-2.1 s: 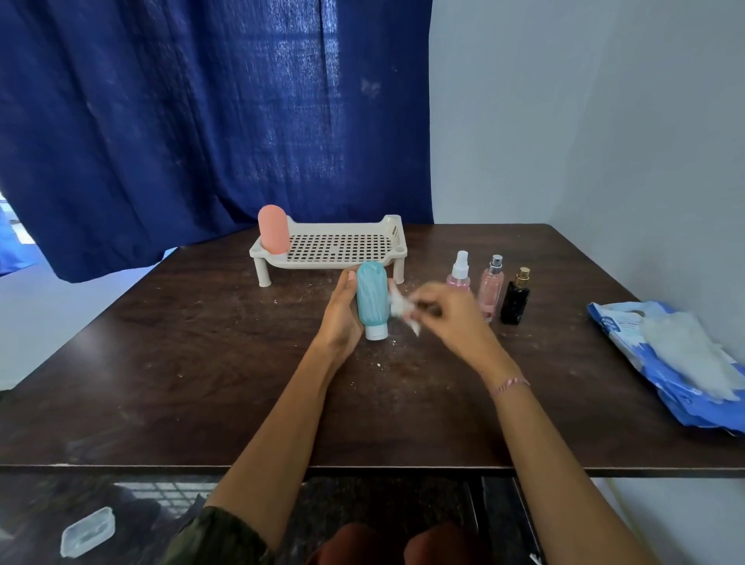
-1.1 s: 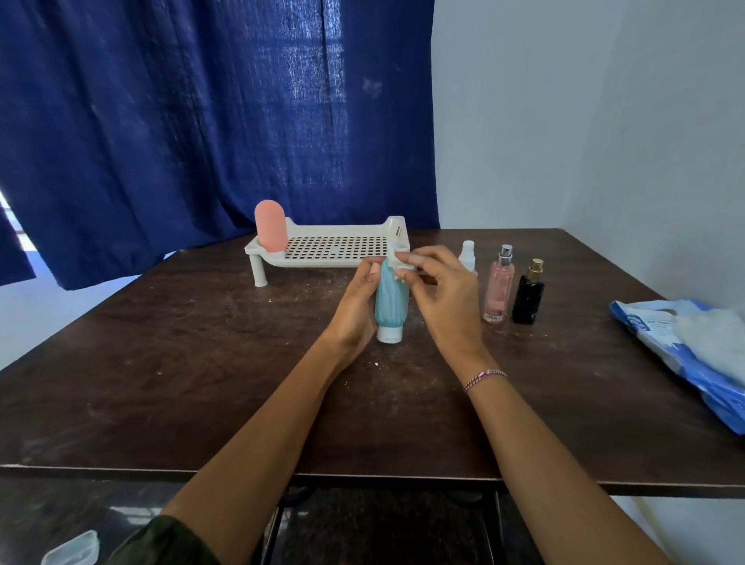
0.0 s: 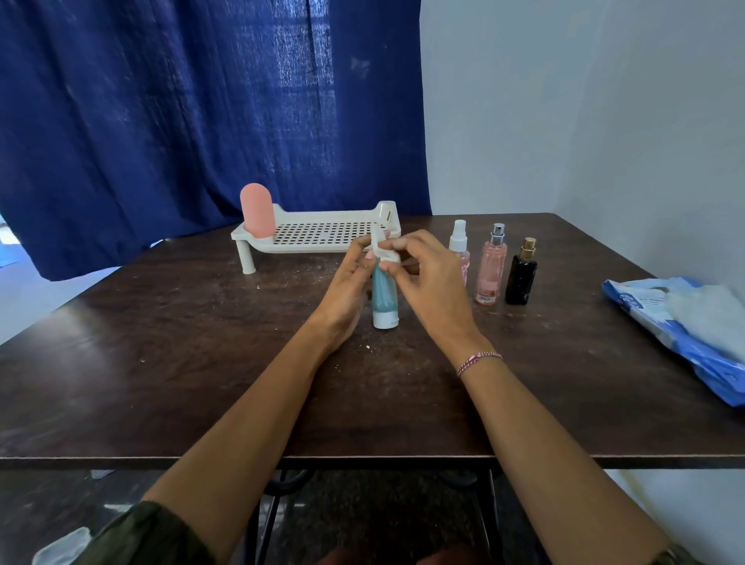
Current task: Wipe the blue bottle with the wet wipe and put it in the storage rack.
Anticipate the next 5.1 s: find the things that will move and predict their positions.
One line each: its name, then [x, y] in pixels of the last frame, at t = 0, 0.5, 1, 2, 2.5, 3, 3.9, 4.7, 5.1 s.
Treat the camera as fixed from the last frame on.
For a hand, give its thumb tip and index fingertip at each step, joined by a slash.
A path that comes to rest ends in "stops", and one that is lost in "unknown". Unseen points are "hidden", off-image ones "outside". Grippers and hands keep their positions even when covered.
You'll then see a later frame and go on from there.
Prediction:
white wet wipe: [382, 247] [383, 260] [385, 276] [389, 293] [390, 287] [400, 275] [368, 271] [404, 257] [385, 301]
left hand: [380, 251]/[390, 238] [380, 256]/[389, 238] [388, 257]/[392, 240] [352, 247]/[378, 244] [352, 250]/[380, 244] [363, 250]/[390, 245] [370, 249]/[410, 243] [366, 253]/[397, 245] [366, 249]/[393, 246]
right hand: [382, 260]/[384, 240] [385, 273]/[385, 254] [390, 288]/[390, 269] [391, 303]/[391, 281] [390, 295]/[392, 278] [398, 284]/[402, 265] [384, 285]/[380, 265] [410, 269]/[411, 247] [388, 308]/[385, 290]

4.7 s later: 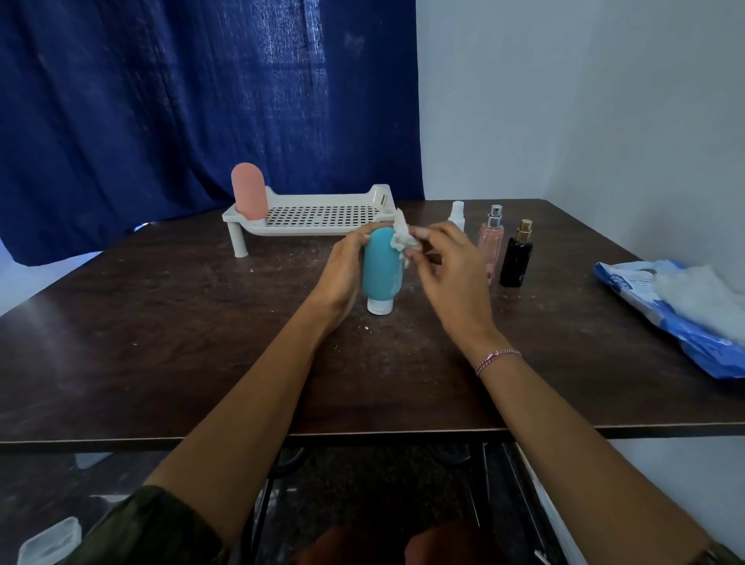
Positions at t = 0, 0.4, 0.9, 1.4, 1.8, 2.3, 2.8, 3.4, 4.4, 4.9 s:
blue squeeze bottle: [382, 269] [380, 265] [380, 268] [381, 269] [372, 266] [369, 265] [367, 264] [366, 267] [370, 267] [373, 269]
white wet wipe: [403, 238] [384, 283] [391, 271] [405, 240] [384, 283] [376, 298] [379, 282] [380, 281] [388, 277] [393, 271]
left hand: [364, 235]/[396, 226] [364, 230]/[392, 227] [367, 233]/[393, 231] [368, 230]/[393, 231] [361, 230]/[384, 228] [356, 230]/[374, 227] [358, 221]/[375, 216] [345, 225]/[380, 225] [353, 227]/[386, 228] [358, 227]/[390, 228]
right hand: [410, 250]/[411, 228] [387, 290]/[383, 271] [390, 281]/[392, 267] [412, 250]/[412, 234] [392, 289]/[386, 272] [385, 297]/[378, 280] [384, 285]/[380, 270] [383, 289]/[376, 275] [387, 272]/[389, 260] [389, 270]/[391, 260]

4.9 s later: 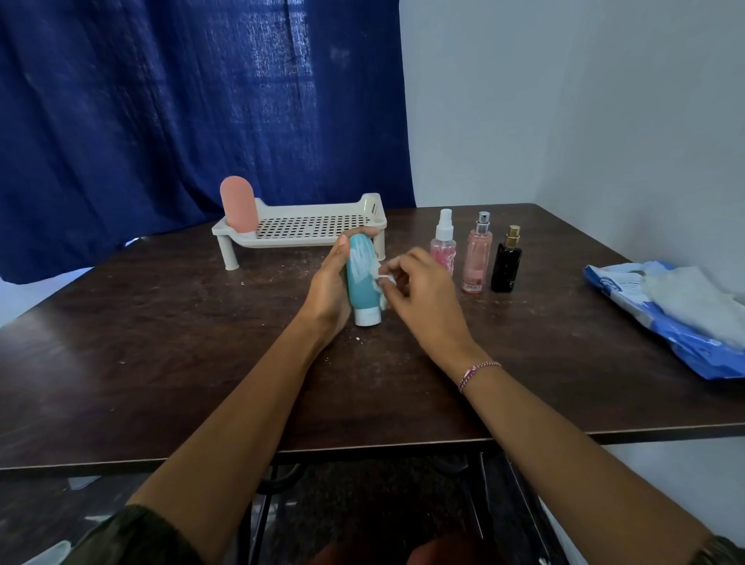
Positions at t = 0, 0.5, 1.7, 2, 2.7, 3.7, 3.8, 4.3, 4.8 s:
blue squeeze bottle: [363, 278] [363, 269] [369, 284] [372, 285] [373, 286] [383, 284] [384, 284] [377, 282] [345, 262]
white wet wipe: [383, 281] [352, 284] [364, 265] [368, 261] [369, 254] [387, 248] [400, 248] [402, 264] [364, 289]
left hand: [347, 238]/[379, 238] [352, 238]/[383, 239] [362, 240]/[390, 240] [369, 241]/[400, 240] [367, 240]/[401, 236] [408, 283]/[408, 230] [407, 284]/[405, 230] [388, 261]/[398, 238] [334, 231]/[348, 219]
right hand: [379, 280]/[381, 270] [358, 294]/[355, 284] [375, 278]/[370, 264] [384, 269]/[380, 254] [386, 265]/[379, 245] [404, 251]/[398, 233] [411, 247]/[407, 233] [403, 255]/[405, 243] [369, 293]/[365, 277]

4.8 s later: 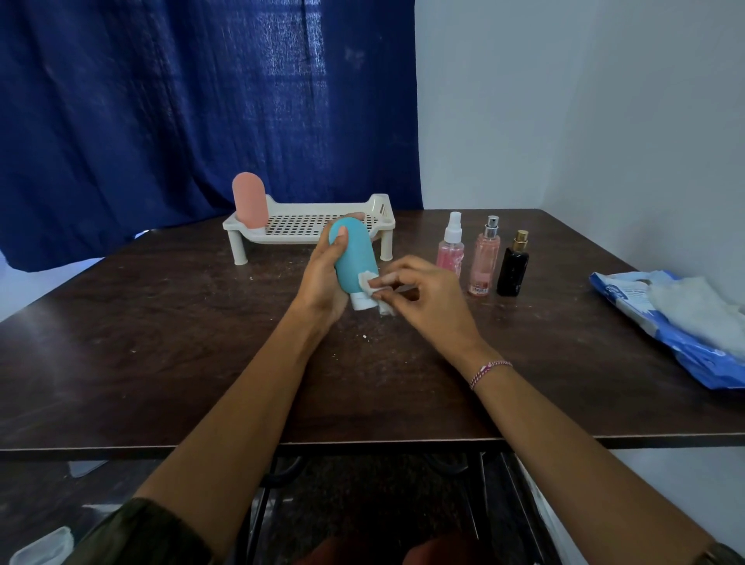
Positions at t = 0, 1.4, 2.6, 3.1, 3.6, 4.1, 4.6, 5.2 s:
blue squeeze bottle: [354, 261] [365, 277] [367, 273] [368, 270] [346, 256] [348, 257] [369, 259] [366, 250]
white wet wipe: [372, 288] [373, 274] [373, 282] [390, 267] [361, 281] [367, 292] [405, 264] [408, 264]
left hand: [344, 230]/[358, 219] [363, 238]/[372, 244] [379, 242]/[393, 248] [356, 234]/[391, 243] [322, 230]/[350, 241] [330, 225]/[337, 242] [362, 235]/[348, 238] [371, 242]/[339, 229]
right hand: [377, 292]/[374, 276] [380, 279]/[378, 263] [377, 280]/[375, 263] [391, 272]/[391, 254] [371, 292]/[365, 274] [372, 293]/[365, 275] [414, 254]/[409, 245] [414, 271]/[421, 257]

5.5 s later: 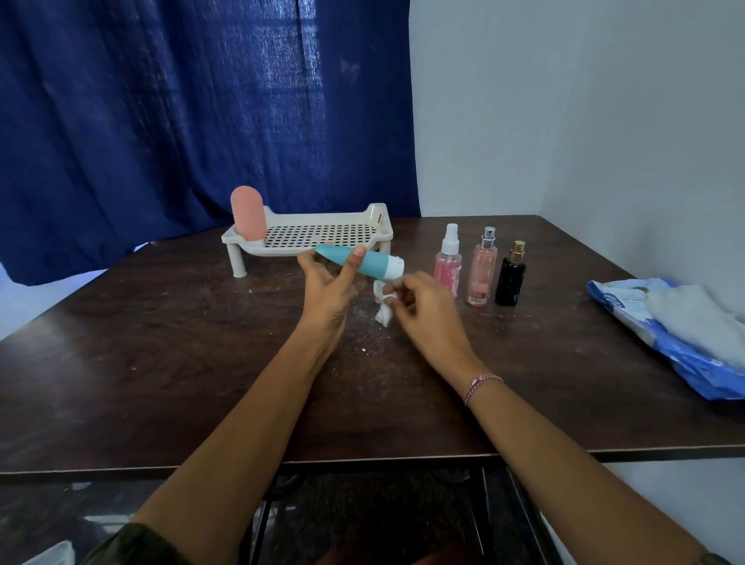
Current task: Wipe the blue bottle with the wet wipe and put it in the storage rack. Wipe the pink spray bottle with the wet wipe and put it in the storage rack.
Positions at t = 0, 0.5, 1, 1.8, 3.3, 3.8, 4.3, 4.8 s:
blue squeeze bottle: [362, 262] [342, 258] [344, 250] [287, 203] [276, 208] stops
white wet wipe: [383, 304] [387, 315] stops
pink spray bottle with white cap: [448, 264] [448, 264] [448, 264] [448, 264] [448, 264] [444, 267] [373, 253] [367, 273]
left hand: [358, 248]/[328, 240] [343, 245]/[311, 238] [360, 254]/[313, 229] [271, 203]/[275, 206] [404, 229]/[398, 212] [425, 249]/[431, 236] [375, 236]/[370, 226] [374, 252]/[362, 236]
right hand: [388, 297]/[385, 287] [385, 287]/[389, 291] [357, 270]/[362, 244] [299, 222]/[304, 213] [440, 190]/[434, 181] [443, 243]/[433, 230] [400, 241]/[398, 222] [382, 328]/[381, 305]

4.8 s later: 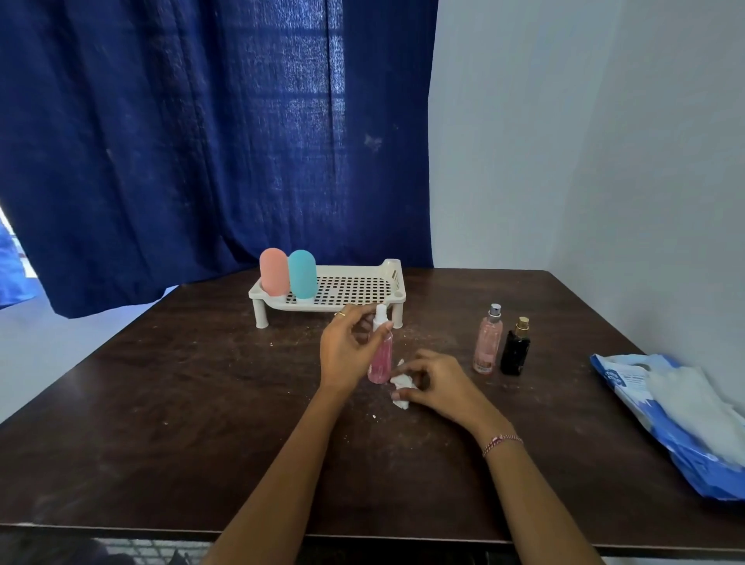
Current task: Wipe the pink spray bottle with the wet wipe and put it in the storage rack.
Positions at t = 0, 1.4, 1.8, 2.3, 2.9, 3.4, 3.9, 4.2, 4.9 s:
white wet wipe: [402, 388] [374, 346] [371, 346] [370, 357] [366, 371] [363, 325] [362, 383] [359, 335] [354, 360]
pink spray bottle with white cap: [381, 347] [378, 352] [373, 351] [370, 345] [366, 346] [362, 347] [360, 345] [360, 350] [353, 348]
left hand: [388, 323]/[377, 307] [378, 313]/[377, 311] [365, 307]/[370, 307] [361, 306]/[367, 301] [358, 304]/[366, 296] [358, 306]/[356, 294] [358, 304]/[356, 292] [355, 306]/[353, 293] [346, 305]/[346, 292]
right hand: [392, 395]/[392, 370] [376, 367]/[375, 355] [378, 348]/[370, 333] [379, 363]/[372, 351] [377, 376]/[370, 367] [372, 326]/[366, 312] [374, 386]/[365, 378] [370, 336]/[365, 322] [365, 359]/[358, 350]

